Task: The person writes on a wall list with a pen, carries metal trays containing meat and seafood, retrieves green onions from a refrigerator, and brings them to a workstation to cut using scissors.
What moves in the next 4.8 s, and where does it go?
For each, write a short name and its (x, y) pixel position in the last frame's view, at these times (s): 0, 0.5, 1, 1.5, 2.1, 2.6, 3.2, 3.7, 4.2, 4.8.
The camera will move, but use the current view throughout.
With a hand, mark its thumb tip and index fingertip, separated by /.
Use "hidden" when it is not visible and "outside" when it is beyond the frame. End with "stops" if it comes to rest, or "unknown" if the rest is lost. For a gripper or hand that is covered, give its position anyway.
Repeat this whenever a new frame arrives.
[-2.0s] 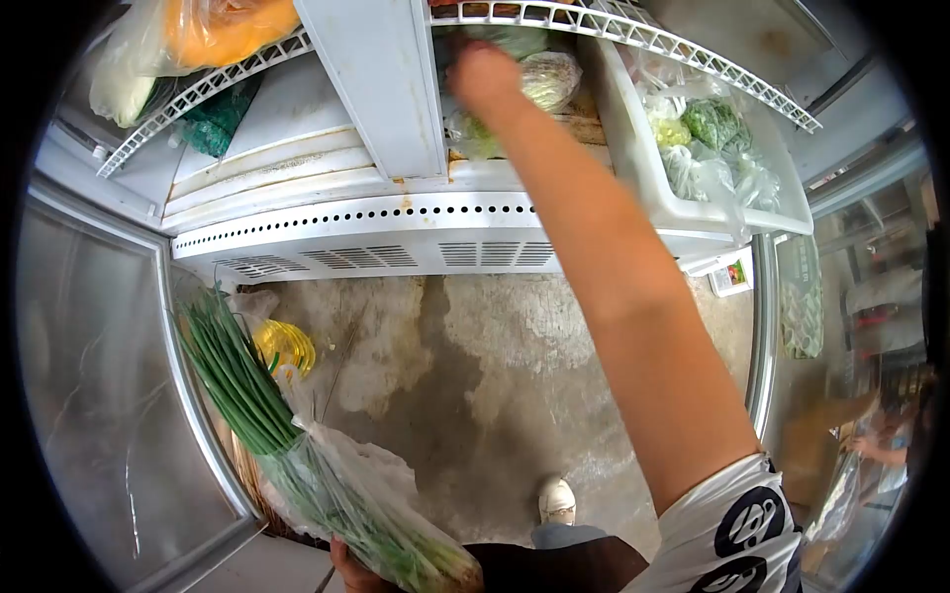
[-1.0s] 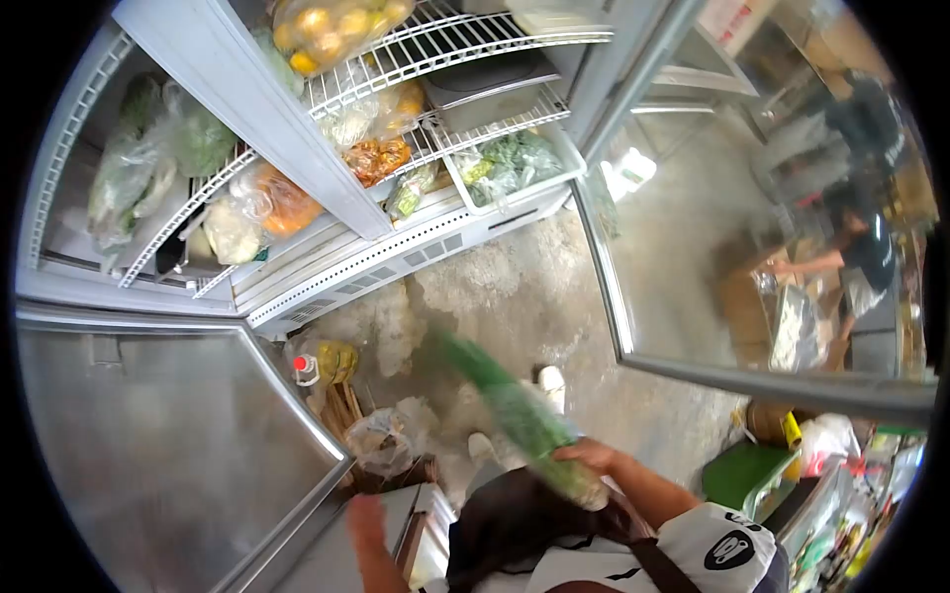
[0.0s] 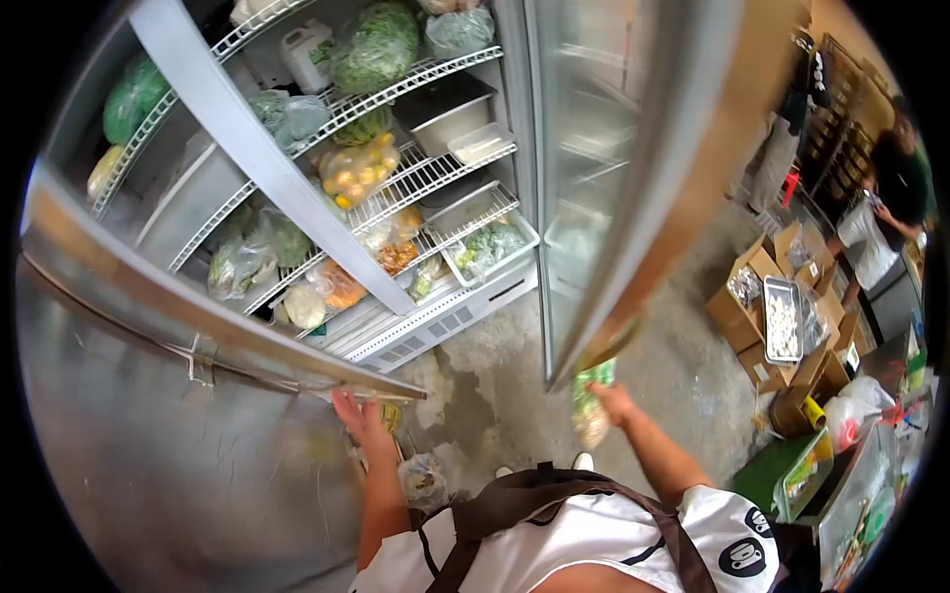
bunch of green onions in a clear plastic bag: (594, 388) (535, 354) (627, 308) (682, 236) (747, 175) (783, 189) (790, 278) (792, 280) (812, 231) (826, 162)
glass refrigerator door: (193, 319) (170, 243) hidden hidden hidden hidden hidden hidden hidden hidden
glass refrigerator door: (623, 178) (402, 165) (456, 146) stops
metal tray of shrimp: (782, 319) (782, 319) (782, 319) (782, 319) (782, 319) (782, 319) (782, 316) (783, 312) (802, 256) (821, 194)
left hand: (370, 402)/(335, 393) (310, 214)/(242, 201) (354, 120)/(321, 111) (594, 186)/(587, 187) (707, 155)/(703, 167) (777, 180)/(778, 193) (780, 267)/(778, 276) (780, 270)/(779, 279) (795, 212)/(796, 224) (811, 151)/(815, 163)
right hand: (588, 386)/(590, 392) (537, 365)/(527, 370) (622, 317)/(612, 325) (683, 242)/(670, 248) (740, 173)/(737, 178) (794, 225)/(792, 235) (784, 360)/(776, 372) (788, 357)/(780, 363) (808, 300)/(800, 303) (833, 231)/(826, 235)

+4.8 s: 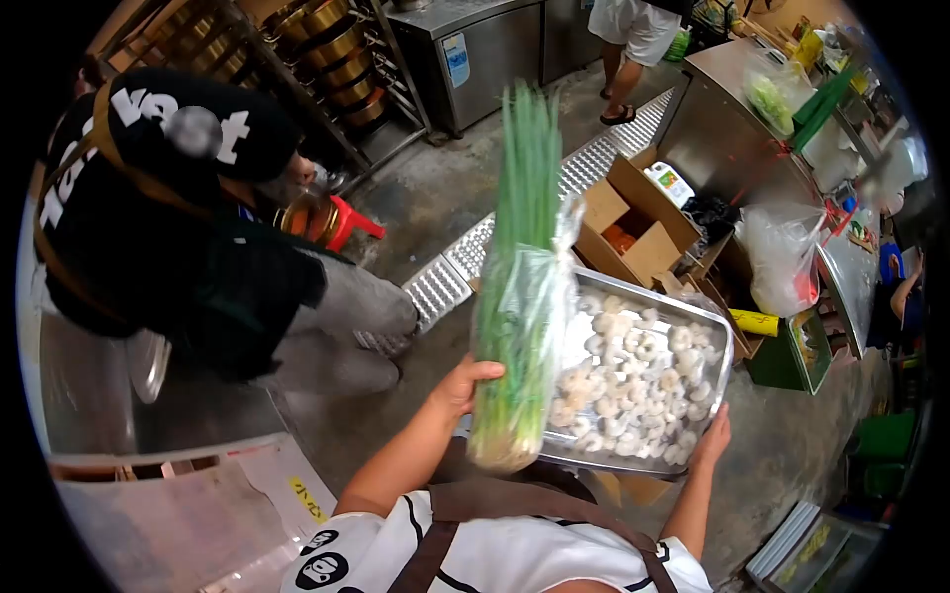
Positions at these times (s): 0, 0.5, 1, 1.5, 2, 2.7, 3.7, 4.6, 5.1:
bunch of green onions in a clear plastic bag: (521, 289) (543, 264) (537, 275) (547, 271) (550, 296) (518, 290) (355, 413) (158, 582) hidden
left hand: (500, 371)/(521, 347) (519, 336)/(539, 313) (534, 317)/(545, 311) (530, 312)/(548, 309) (519, 328)/(538, 320) (503, 324)/(506, 319) unknown
right hand: (725, 405)/(709, 407) (718, 419)/(704, 418) (693, 439)/(677, 448) (710, 440)/(692, 449) (731, 423)/(718, 435) (704, 411)/(707, 420) unknown

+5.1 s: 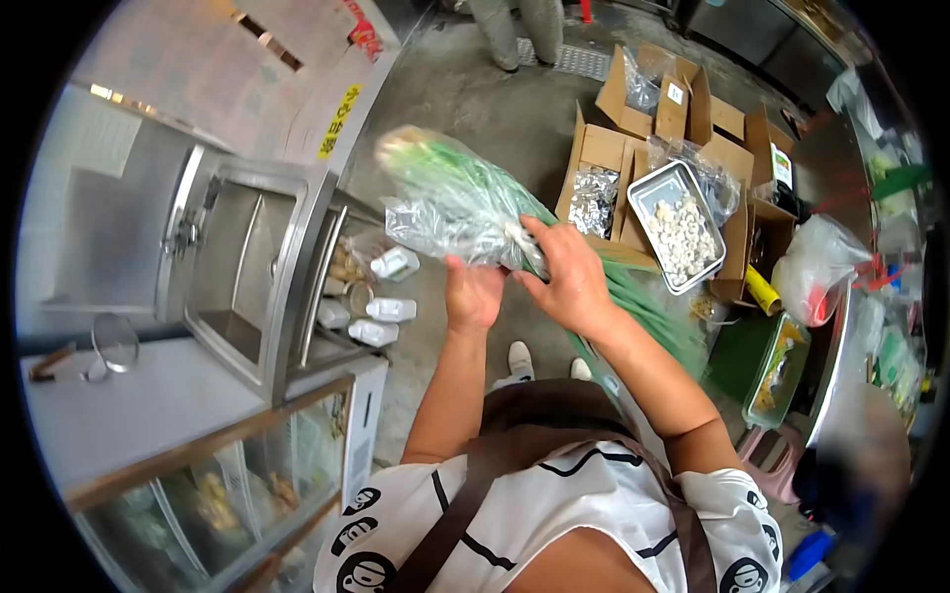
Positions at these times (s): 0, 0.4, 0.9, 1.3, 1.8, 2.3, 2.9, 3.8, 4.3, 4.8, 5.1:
bunch of green onions in a clear plastic bag: (520, 234) (529, 284) (550, 293) (518, 325) (454, 411) (443, 374) stops
left hand: (453, 252)/(474, 215) (537, 301)/(520, 281) (526, 337)/(514, 320) (460, 392)/(440, 374) (394, 428)/(395, 422) (389, 434)/(375, 433) (462, 532)/(455, 522) (518, 489)/(512, 484) (606, 517)/(596, 511) (592, 513)/(588, 507) (564, 467)/(561, 462)
right hand: (523, 278)/(531, 227) (584, 319)/(586, 290) (585, 388)/(575, 365) (495, 396)/(479, 374) (451, 435)/(450, 435) (471, 458)/(468, 449) (556, 515)/(568, 509) (621, 539)/(617, 537) (634, 581)/(624, 582) (682, 566)/(681, 561) (652, 546)/(642, 539)

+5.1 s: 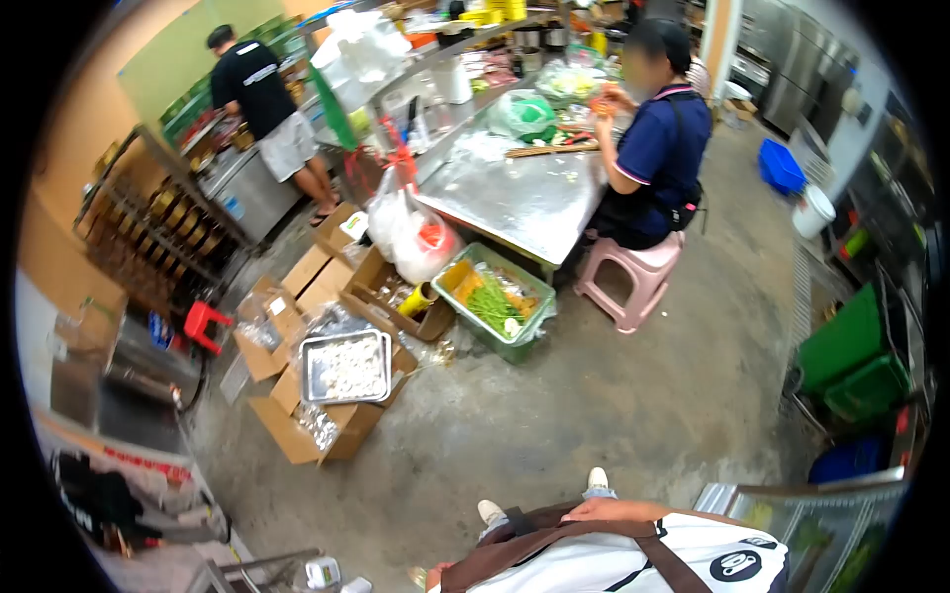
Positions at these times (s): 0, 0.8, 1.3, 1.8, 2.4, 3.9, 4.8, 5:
orange-handled scissors: hidden hidden hidden hidden (677, 56) hidden (706, 446) (675, 539)
left hand: (448, 565)/(448, 564) (670, 372)/(661, 370) (760, 204)/(756, 205) (746, 159)/(741, 162) (731, 133)/(730, 137) (775, 185)/(773, 193) (775, 462)/(774, 466) (770, 531)/(761, 532)
right hand: (564, 521)/(562, 524) (761, 291)/(758, 303) (810, 295)/(810, 303) (791, 164)/(792, 167) (700, 78)/(696, 76) (735, 151)/(730, 152) (724, 434)/(710, 435) (699, 531)/(681, 531)

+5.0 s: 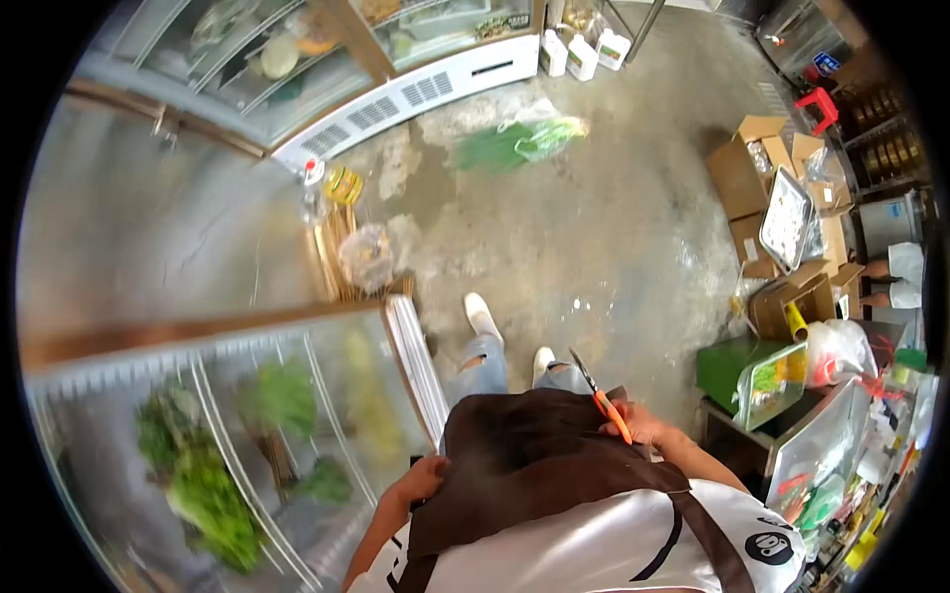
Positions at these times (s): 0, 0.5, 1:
orange-handled scissors: (603, 399) (540, 120) (570, 126)
left hand: (449, 480)/(453, 468) (425, 181)/(432, 180) (527, 121)/(531, 112)
right hand: (602, 428)/(605, 409) (534, 134)/(542, 122) (567, 124)/(575, 119)

